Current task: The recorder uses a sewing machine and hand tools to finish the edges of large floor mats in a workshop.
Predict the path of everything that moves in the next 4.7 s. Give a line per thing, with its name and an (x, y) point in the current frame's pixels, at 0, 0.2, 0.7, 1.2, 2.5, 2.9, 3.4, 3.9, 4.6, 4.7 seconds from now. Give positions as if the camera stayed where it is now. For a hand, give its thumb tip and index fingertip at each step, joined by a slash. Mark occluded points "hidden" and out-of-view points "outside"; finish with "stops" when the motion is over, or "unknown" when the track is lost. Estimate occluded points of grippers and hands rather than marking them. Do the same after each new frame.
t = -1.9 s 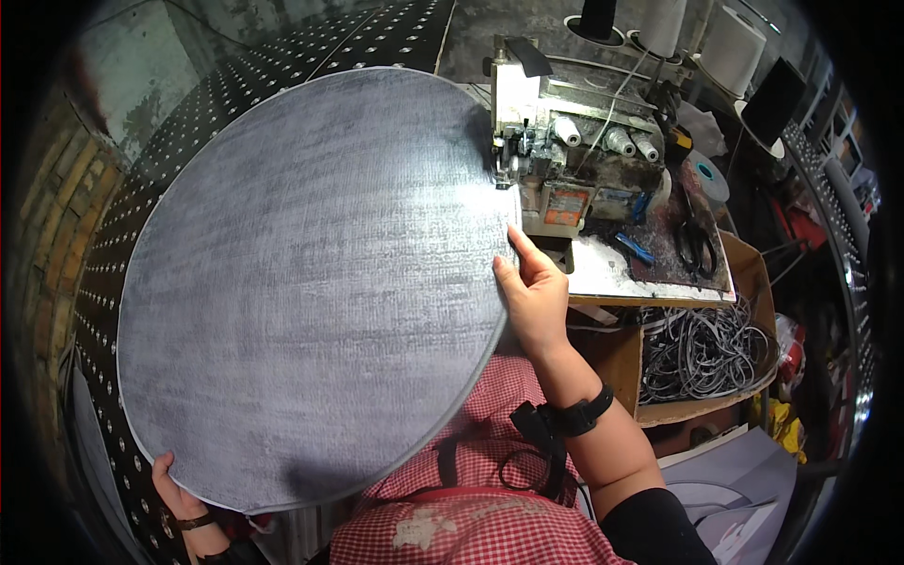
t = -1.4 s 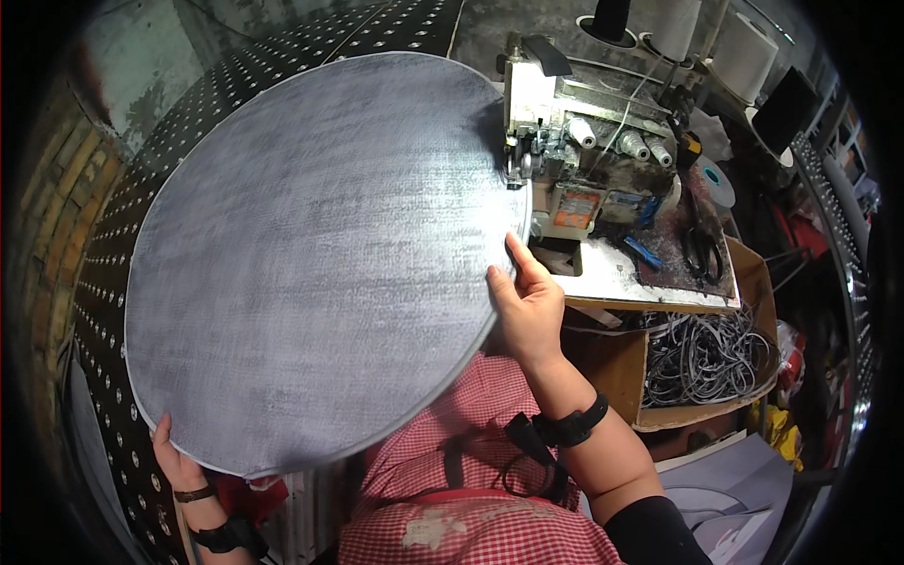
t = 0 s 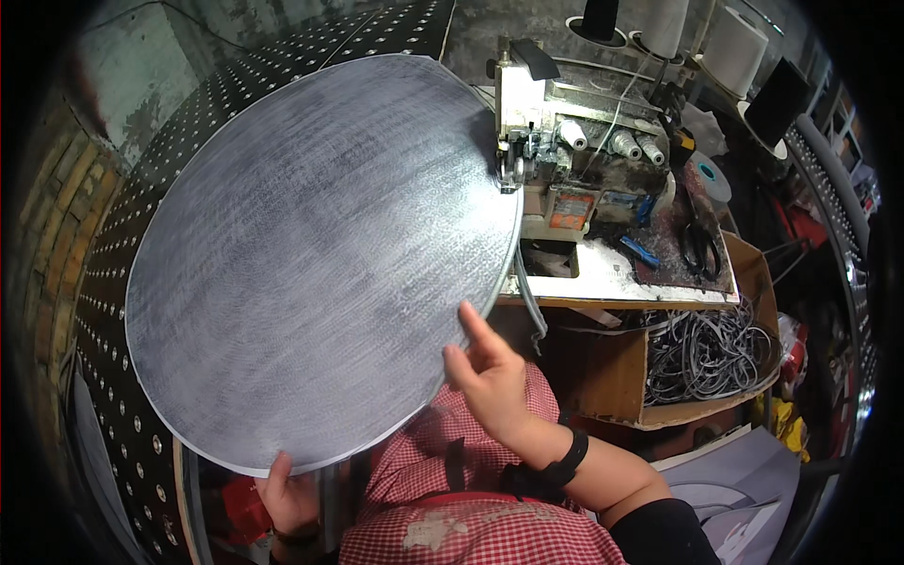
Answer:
left hand: (280, 460)/(260, 423) (254, 456)/(254, 423) (278, 460)/(279, 421) (247, 438)/(253, 412) (261, 455)/(261, 420) (255, 455)/(256, 420) (253, 454)/(257, 422) (256, 455)/(259, 421) (270, 456)/(276, 423) (268, 457)/(274, 424)
right hand: (448, 352)/(464, 309) (468, 329)/(480, 289) (456, 337)/(472, 297) (467, 316)/(484, 277) (458, 324)/(475, 284) (458, 328)/(476, 286) (468, 327)/(483, 289) (462, 328)/(478, 289) (459, 325)/(478, 281) (464, 324)/(482, 281)

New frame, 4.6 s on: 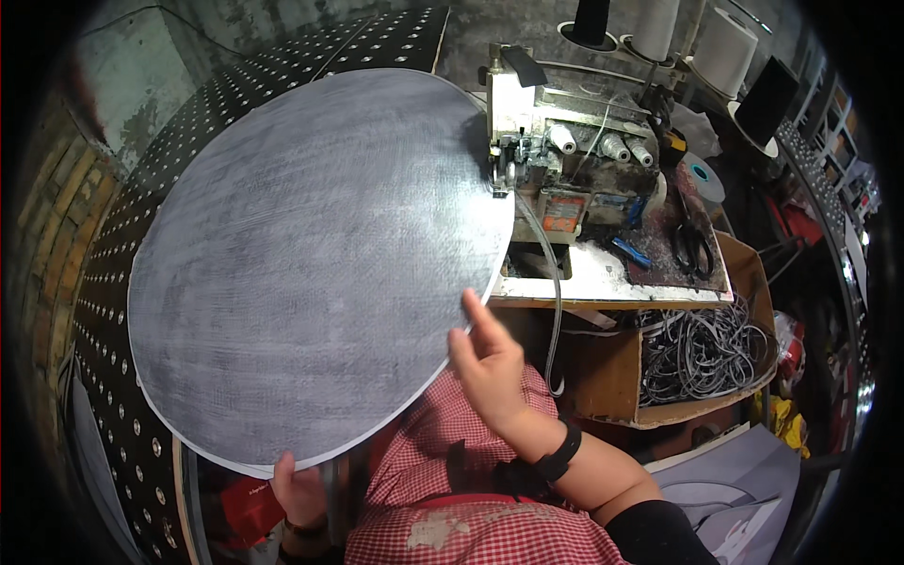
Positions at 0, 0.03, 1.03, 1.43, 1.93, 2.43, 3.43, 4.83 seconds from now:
left hand: (268, 457)/(274, 426) (266, 458)/(273, 426) (262, 460)/(262, 427) (258, 450)/(265, 420) (265, 444)/(266, 419) (269, 451)/(256, 417) (271, 444)/(268, 410) (316, 431)/(314, 404)
right hand: (453, 326)/(471, 283) (457, 325)/(475, 282) (463, 334)/(479, 294) (451, 345)/(466, 306) (441, 348)/(456, 306) (457, 331)/(476, 293) (444, 348)/(463, 305) (489, 250)/(489, 260)

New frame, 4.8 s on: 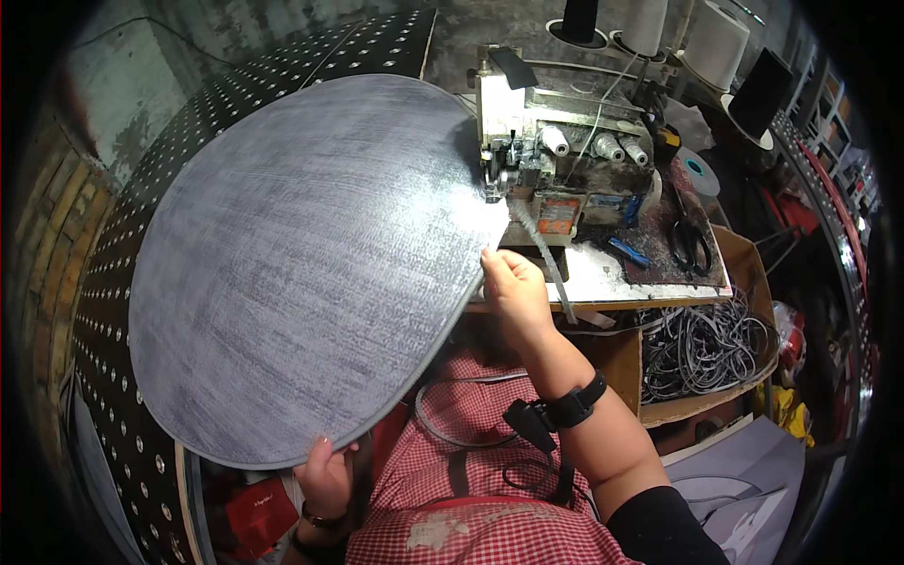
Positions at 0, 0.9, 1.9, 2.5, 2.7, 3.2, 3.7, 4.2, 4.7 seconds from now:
round gray mat: (311, 266) (312, 270) (326, 270) (327, 258) (320, 241) (299, 230) (307, 189) (319, 211) (329, 200)
blue thread snips: (630, 253) (630, 253) (630, 253) (630, 253) (630, 253) (630, 253) (618, 248) (473, 228) (461, 221)
gray strip of mat trimming: (557, 282) (525, 252) (467, 404) stops
left hand: (318, 443)/(316, 416) (353, 452)/(352, 447) (404, 420)/(407, 415) (414, 389)/(409, 369) (385, 369)/(381, 359) (288, 367)/(291, 363) (363, 248)/(398, 208) (425, 171)/(437, 154) (428, 188)/(432, 158)
right hand: (485, 256)/(486, 265) (523, 243)/(514, 259) (475, 292)/(482, 265) (474, 261)/(489, 231) (454, 244)/(469, 217) (403, 294)/(399, 271) (627, 265)/(628, 244) (481, 218)/(456, 246) (465, 200)/(444, 232)

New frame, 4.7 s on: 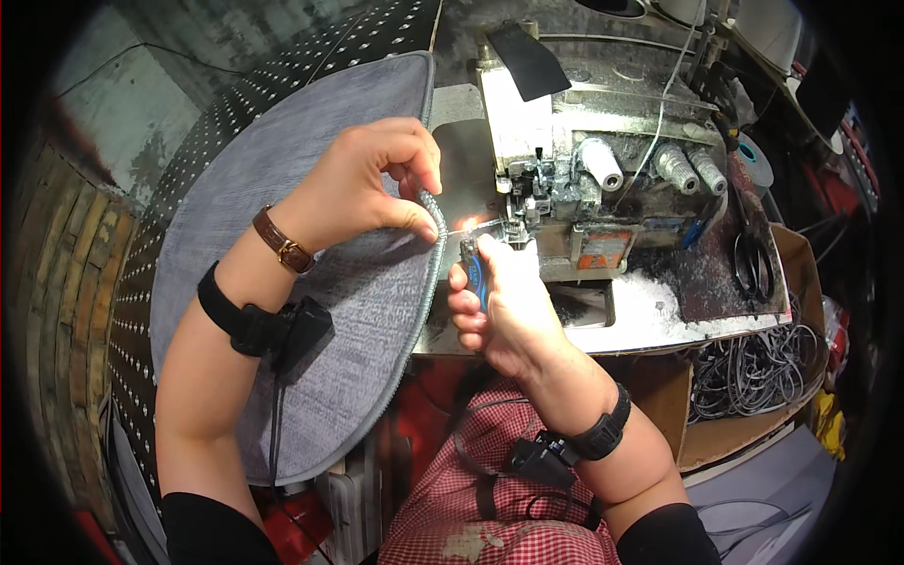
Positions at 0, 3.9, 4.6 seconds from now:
dark rectangular mat with gold ornaments: hidden (186, 545) outside
left hand: (429, 232)/(429, 193) (64, 294)/(71, 292) outside
right hand: (483, 236)/(457, 283) (289, 428)/(281, 388) (228, 368)/(230, 349)

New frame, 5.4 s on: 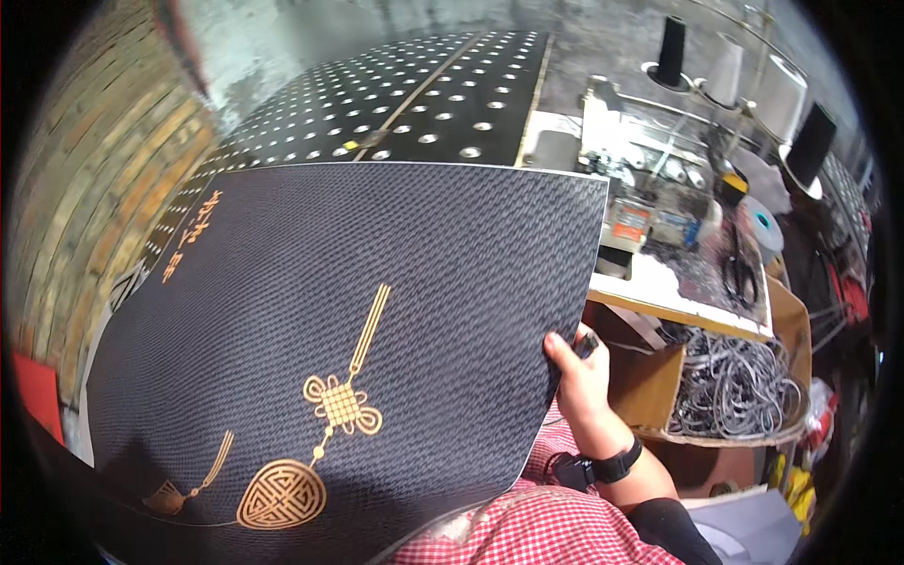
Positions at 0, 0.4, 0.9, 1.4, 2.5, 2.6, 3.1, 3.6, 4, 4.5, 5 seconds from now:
blue thread snips: (586, 346) (578, 330) (580, 316) (592, 283) (577, 371) (584, 354) (590, 368) (600, 376) (605, 374) (612, 366) (613, 292)
dark rectangular mat with gold ornaments: (332, 360) (321, 356) (314, 353) (322, 335) (342, 314) (348, 301) (362, 258) (380, 227) (399, 194) (416, 165) (430, 141)
left hand: (134, 491)/(139, 475) (98, 455)/(114, 449) (98, 459)/(113, 450) (113, 456)/(125, 442) (156, 442)/(168, 434) (161, 441)/(173, 433) (183, 422)/(197, 416) (212, 370)/(225, 362) (229, 323)/(234, 315) (258, 254)/(265, 249) (285, 199)/(285, 197)
right hand: (548, 334)/(545, 320) (544, 327)/(540, 313) (546, 311)/(543, 300) (564, 273)/(565, 262) (541, 357)/(555, 323) (546, 344)/(561, 311) (549, 363)/(557, 330) (558, 367)/(563, 339) (562, 364)/(565, 344) (567, 355)/(570, 342) (579, 279)/(580, 272)

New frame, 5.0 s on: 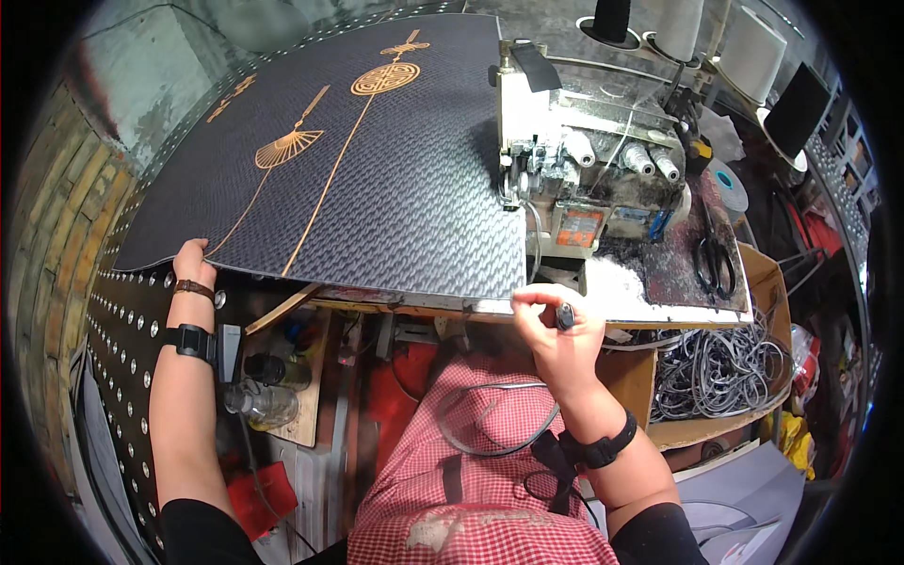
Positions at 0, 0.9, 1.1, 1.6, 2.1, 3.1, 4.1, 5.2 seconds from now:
blue thread snips: (564, 318) (531, 320) (378, 243) (246, 492) (417, 504) (515, 265) (538, 351) hidden
dark rectangular mat with gold ornaments: (346, 144) (312, 159) (278, 169) (162, 341) (256, 328) (263, 367) (307, 280) (268, 345)
left hand: (202, 237)/(202, 234) (170, 269)/(177, 261) (140, 335)/(142, 341) unknown
right hand: (520, 306)/(520, 297) (508, 301)/(505, 271) (366, 246)/(358, 214) (228, 502)/(273, 494) (350, 536)/(435, 544) (485, 277)/(502, 232) (500, 351)/(507, 307) unknown

